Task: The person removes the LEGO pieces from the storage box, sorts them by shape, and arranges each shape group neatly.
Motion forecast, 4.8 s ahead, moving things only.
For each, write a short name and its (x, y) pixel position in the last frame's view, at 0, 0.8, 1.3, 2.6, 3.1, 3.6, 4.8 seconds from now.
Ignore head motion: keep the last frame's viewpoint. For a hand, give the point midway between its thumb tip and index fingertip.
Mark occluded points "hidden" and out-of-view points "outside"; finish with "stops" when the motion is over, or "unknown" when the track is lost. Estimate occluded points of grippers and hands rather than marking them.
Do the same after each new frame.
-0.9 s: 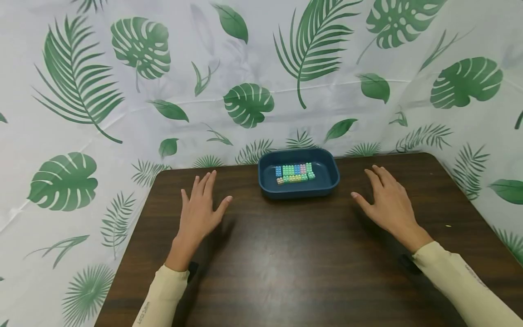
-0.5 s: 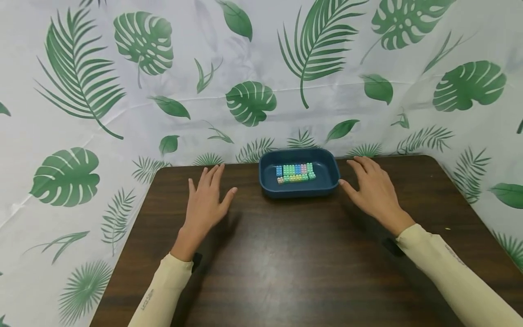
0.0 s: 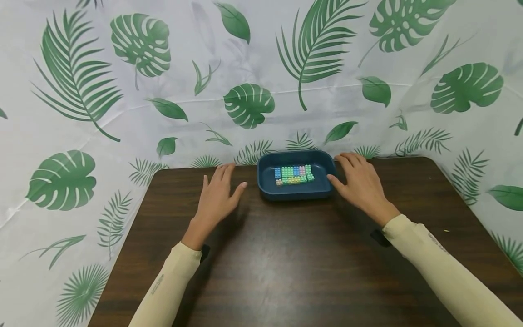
green LEGO brick: (311, 177) (311, 177) (311, 177) (311, 176) (310, 176) (309, 173) (279, 207)
left hand: (243, 173) (255, 160) (263, 158) stops
right hand: (334, 167) (322, 168) (321, 168) (310, 176) (309, 178) (309, 175) (277, 209)

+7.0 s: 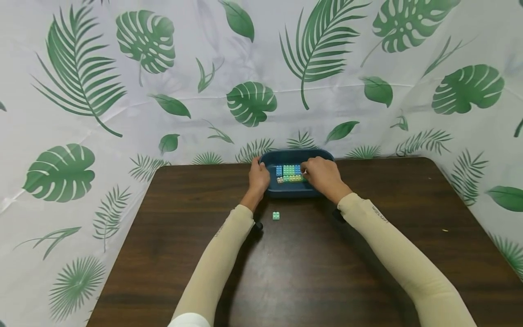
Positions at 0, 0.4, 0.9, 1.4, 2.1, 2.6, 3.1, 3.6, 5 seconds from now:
green LEGO brick: (304, 177) (304, 177) (304, 177) (306, 176) (288, 204) (287, 215) stops
right hand: (304, 174) (304, 176) (305, 178) (308, 176) (290, 206) (290, 215) (289, 215) (290, 205) (298, 178)

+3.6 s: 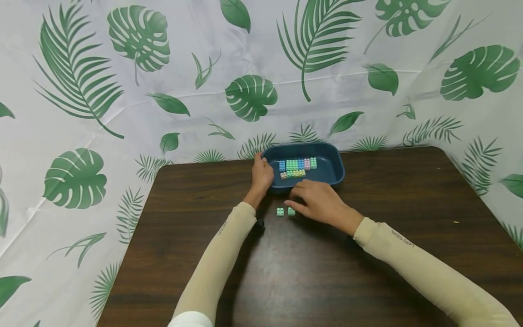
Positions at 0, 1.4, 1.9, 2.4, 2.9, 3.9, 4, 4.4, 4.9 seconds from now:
yellow LEGO brick: (302, 174) (301, 172) (301, 172) (301, 168) (301, 181) (303, 210) stops
right hand: (293, 202) (301, 173) (302, 173) (303, 166) (306, 179) (305, 210) (305, 210) (304, 211) (304, 203)

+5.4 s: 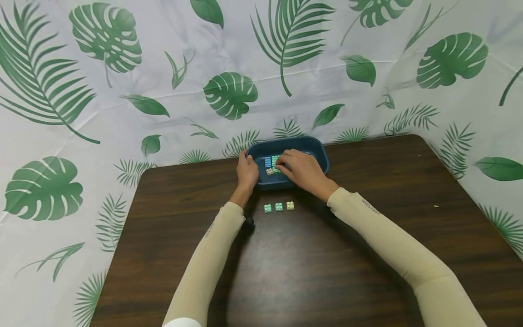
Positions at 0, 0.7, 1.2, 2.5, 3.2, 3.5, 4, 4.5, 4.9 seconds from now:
yellow LEGO brick: (281, 169) (281, 169) (280, 167) (289, 164) (300, 196) (301, 200) (301, 203) stops
right hand: (279, 169) (281, 168) (280, 167) (288, 166) (301, 198) (302, 202) stops

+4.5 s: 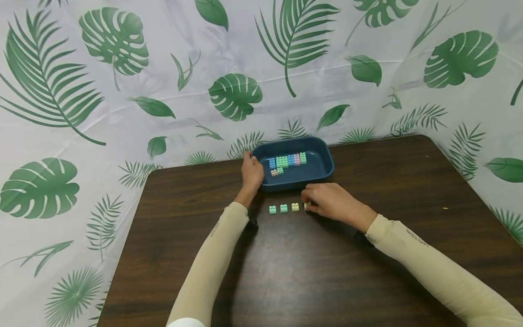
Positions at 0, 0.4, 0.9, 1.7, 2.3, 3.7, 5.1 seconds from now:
green LEGO brick: (279, 170) (279, 170) (279, 170) (279, 170) (279, 170) (283, 168) (322, 202)
right hand: (307, 208) (307, 207) (298, 189) (278, 164) (279, 168) (286, 171) (324, 204)

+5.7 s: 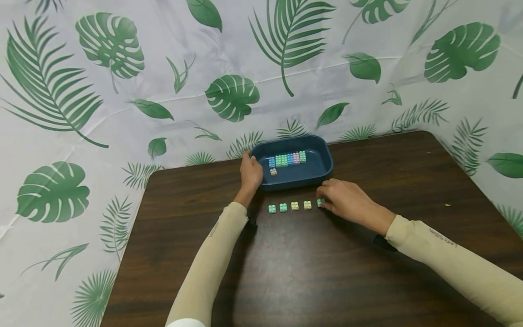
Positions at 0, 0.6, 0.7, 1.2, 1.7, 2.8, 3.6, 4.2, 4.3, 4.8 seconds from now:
peach LEGO brick: (273, 172) (273, 172) (273, 172) (273, 172) (273, 172) (271, 171) (272, 171) (277, 163) (282, 162) (318, 178)
right hand: (323, 204) (322, 204) (322, 205) (322, 205) (300, 190) (271, 171) (271, 172) (277, 165) (282, 165) (318, 179)

